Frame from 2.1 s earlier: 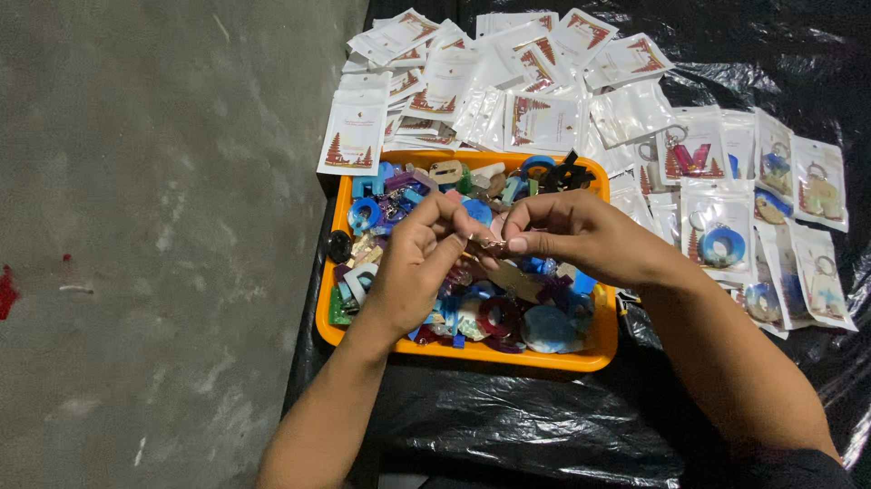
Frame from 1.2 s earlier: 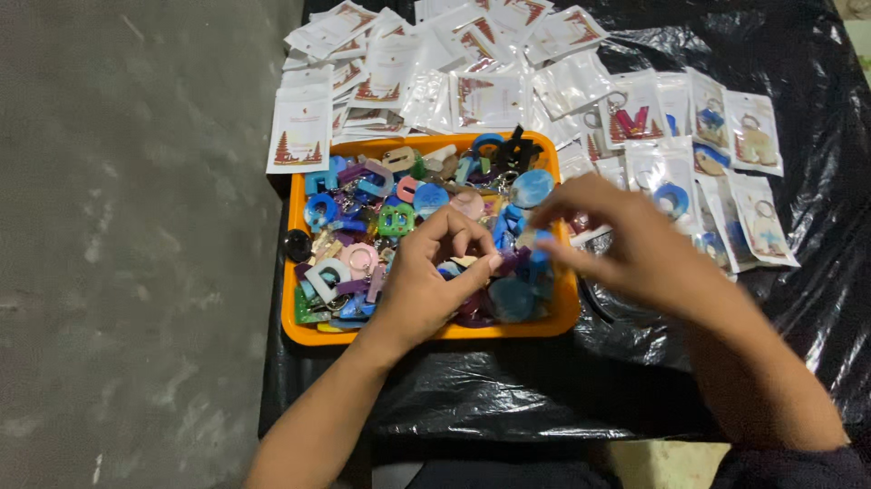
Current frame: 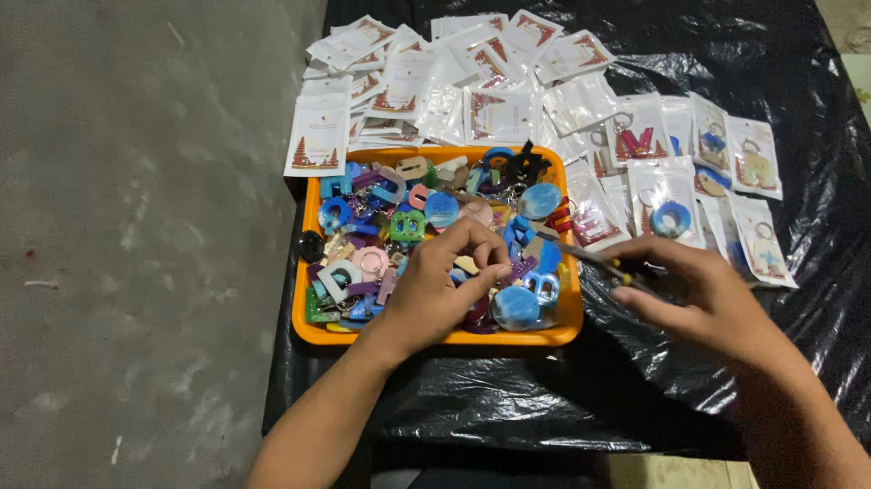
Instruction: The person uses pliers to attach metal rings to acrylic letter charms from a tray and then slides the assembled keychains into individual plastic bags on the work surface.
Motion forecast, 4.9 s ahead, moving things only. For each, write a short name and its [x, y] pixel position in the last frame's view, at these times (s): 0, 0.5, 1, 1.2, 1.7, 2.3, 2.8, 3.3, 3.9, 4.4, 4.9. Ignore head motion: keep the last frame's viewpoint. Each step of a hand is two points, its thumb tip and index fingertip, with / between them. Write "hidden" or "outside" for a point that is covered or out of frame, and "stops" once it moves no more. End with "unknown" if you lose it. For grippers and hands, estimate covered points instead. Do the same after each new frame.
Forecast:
black pliers with yellow trim: [612, 270] [579, 267] [576, 266] [561, 266] [556, 270] [559, 271] [556, 278] [552, 285] [557, 284] [556, 280] [583, 264]
metal key ring with chain: [508, 269] [507, 261] [505, 260] [501, 250] [499, 245] [501, 250] [499, 254] [497, 270] [503, 272] [502, 266] [526, 248]
left hand: [505, 269]/[477, 271] [502, 263]/[473, 268] [502, 258]/[481, 260] [497, 251]/[495, 245] [496, 239]/[495, 239] [497, 244]/[494, 245] [500, 250]/[495, 252] [493, 264]/[486, 266] [501, 266]/[495, 266] [499, 266]/[494, 261] [376, 181]/[379, 185]
right hand: [616, 298]/[602, 265] [581, 296]/[576, 253] [579, 289]/[577, 257] [562, 287]/[562, 260] [553, 283]/[554, 255] [557, 285]/[556, 260] [552, 294]/[552, 272] [550, 301]/[550, 275] [551, 303]/[545, 274] [554, 297]/[549, 273] [584, 283]/[583, 255]

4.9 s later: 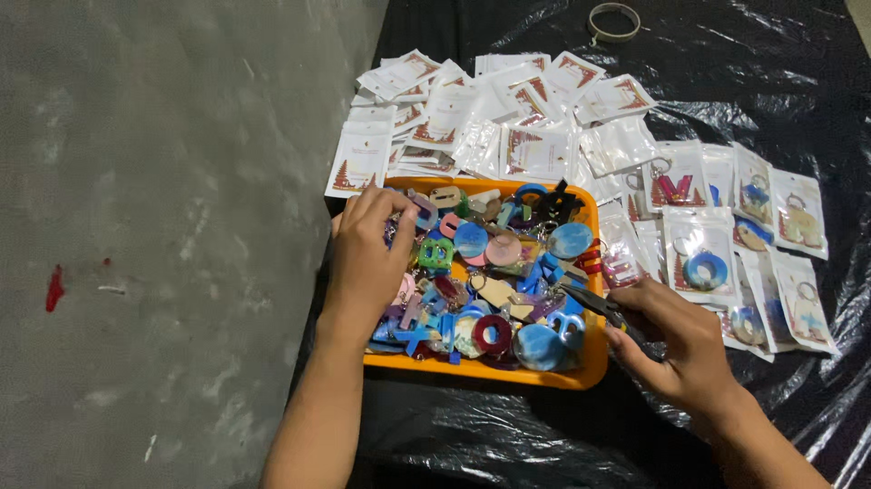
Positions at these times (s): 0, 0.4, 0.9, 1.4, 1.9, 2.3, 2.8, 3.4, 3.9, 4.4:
black pliers with yellow trim: [610, 312] [622, 310] [639, 307] [646, 305] [648, 304] [647, 307] stops
metal key ring with chain: [553, 289] [563, 287] [583, 285] [593, 285] [594, 281] [591, 283] stops
blue marbled round charm: [471, 240] [471, 240] [471, 240] [471, 240] [486, 255] [482, 268] [482, 268] [482, 268] [482, 268] hidden
green letter B charm: [435, 254] [435, 254] [435, 254] [435, 254] [459, 261] [475, 288] [475, 288] [475, 288] [475, 288] hidden
left hand: [411, 213]/[412, 216] [424, 242]/[432, 222] [440, 224]/[429, 214] [440, 246]/[432, 213] [458, 260]/[459, 254] [427, 255]/[467, 225] [454, 211]/[458, 204] [467, 202]/[474, 195] [458, 214]/[473, 198] [486, 284]/[479, 278]
right hand: [609, 332]/[611, 303] [617, 334]/[621, 301] [635, 328]/[638, 302] [641, 324]/[644, 299] [641, 323]/[644, 296] [641, 328]/[644, 302] stops

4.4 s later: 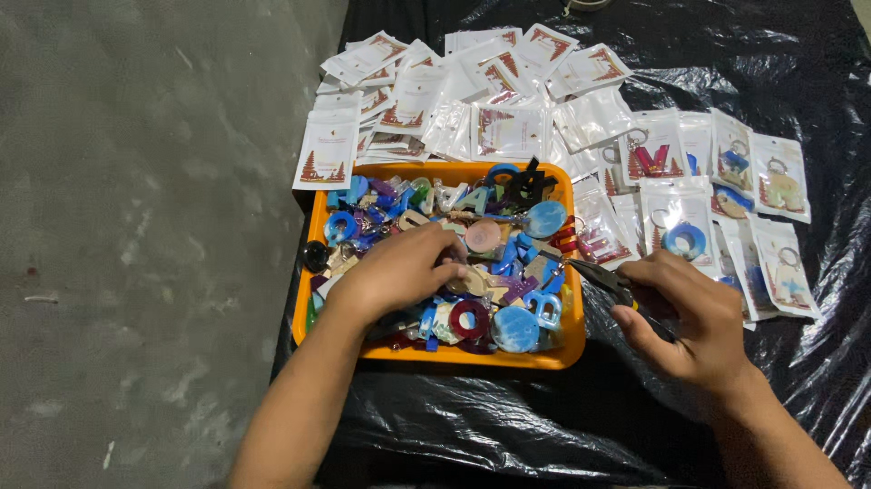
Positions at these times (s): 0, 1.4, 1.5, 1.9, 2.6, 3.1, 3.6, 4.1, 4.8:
pink round charm: [482, 236] [488, 252] [485, 246] [458, 240] [468, 246] stops
left hand: [463, 269]/[457, 263] [488, 272]/[487, 239] [497, 270]/[484, 243] [458, 229]/[489, 225] [448, 211]/[465, 229] [442, 216]/[461, 196] [440, 173]/[433, 164] [418, 199]/[454, 190] [449, 186]/[434, 175]

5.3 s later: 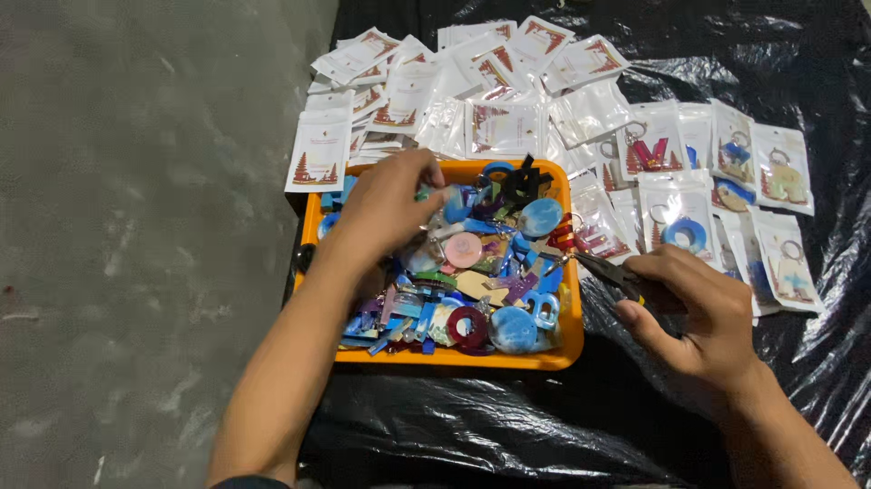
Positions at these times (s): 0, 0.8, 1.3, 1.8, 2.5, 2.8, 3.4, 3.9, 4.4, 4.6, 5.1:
black pliers with yellow trim: [630, 283] [646, 284] [655, 281] [655, 281] [654, 284] [649, 283] stops
metal key ring with chain: [568, 259] [580, 259] [588, 256] [584, 256] stops
translucent grey letter charm: hidden hidden hidden hidden hidden hidden hidden [515, 234] [503, 223] [483, 220] hidden
left hand: [445, 194]/[437, 190] [441, 225]/[443, 200] [486, 252]/[482, 225] [466, 257]/[459, 274] [438, 259]/[488, 232] [459, 264]/[504, 225] [484, 256]/[509, 249] [516, 257]/[513, 239] [485, 223]/[501, 196] [470, 224]/[495, 187] [537, 272]/[530, 260]
right hand: [623, 301]/[627, 273] [641, 305]/[641, 273] [649, 306]/[649, 271] [648, 306]/[652, 274] [646, 307]/[649, 273] [644, 307]/[644, 275] [642, 303]/[644, 274] stops

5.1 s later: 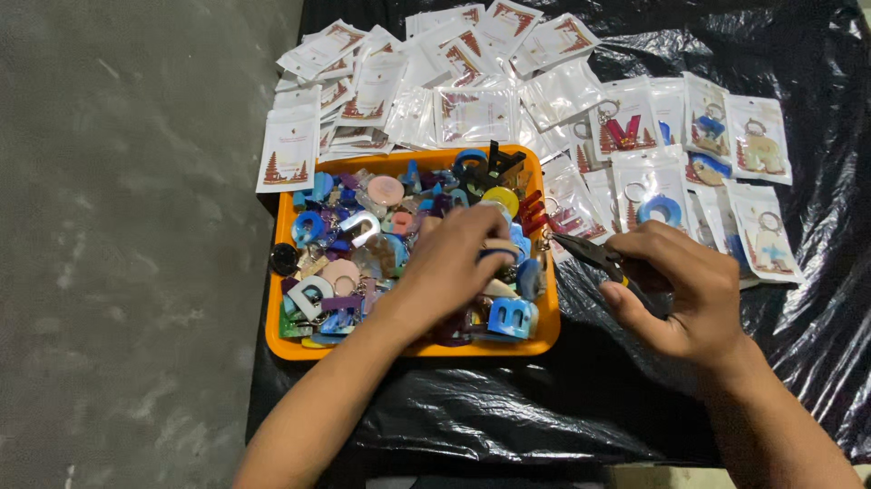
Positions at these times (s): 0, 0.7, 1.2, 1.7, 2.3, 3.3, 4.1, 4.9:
metal key ring with chain: [544, 242] [546, 246] [543, 245] [547, 242] [548, 241] [548, 243] [547, 243] [546, 223]
black curved letter charm: hidden hidden hidden hidden hidden hidden [460, 208] [486, 215]
left hand: [511, 259]/[503, 248] [474, 263]/[524, 244] [431, 214]/[461, 221] [494, 283]/[500, 249] [472, 246]/[487, 244] [482, 250]/[517, 240] [485, 226]/[485, 197] [472, 234]/[459, 215]
right hand: [606, 282]/[609, 255] [607, 287]/[609, 258] [604, 288]/[607, 256] [606, 284]/[610, 252] [607, 282]/[608, 254] [608, 284]/[611, 251] [606, 285]/[611, 254] [604, 269]/[588, 257]

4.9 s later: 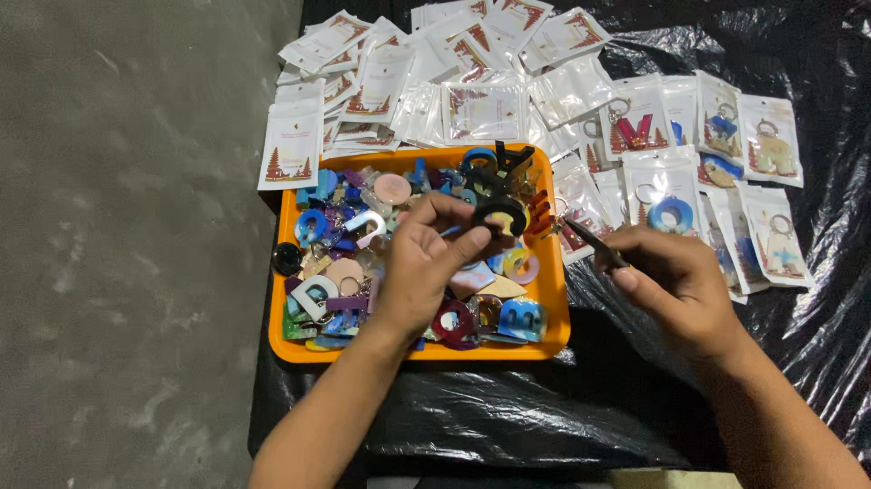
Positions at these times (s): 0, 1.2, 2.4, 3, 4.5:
black pliers with yellow trim: [612, 258] [592, 266] [555, 280] [560, 283] [562, 291]
metal key ring with chain: [559, 225] [540, 239] [498, 255] [504, 267] [507, 277]
black curved letter charm: [499, 217] [509, 249] hidden hidden hidden
left hand: [484, 237]/[471, 217] [501, 267]/[482, 237] [492, 253]/[488, 253] [505, 266]/[502, 262] [509, 275]/[504, 269]
right hand: [619, 274]/[602, 260] [599, 283]/[584, 267] [552, 295]/[555, 272] [557, 302]/[561, 271] [558, 309]/[559, 276]

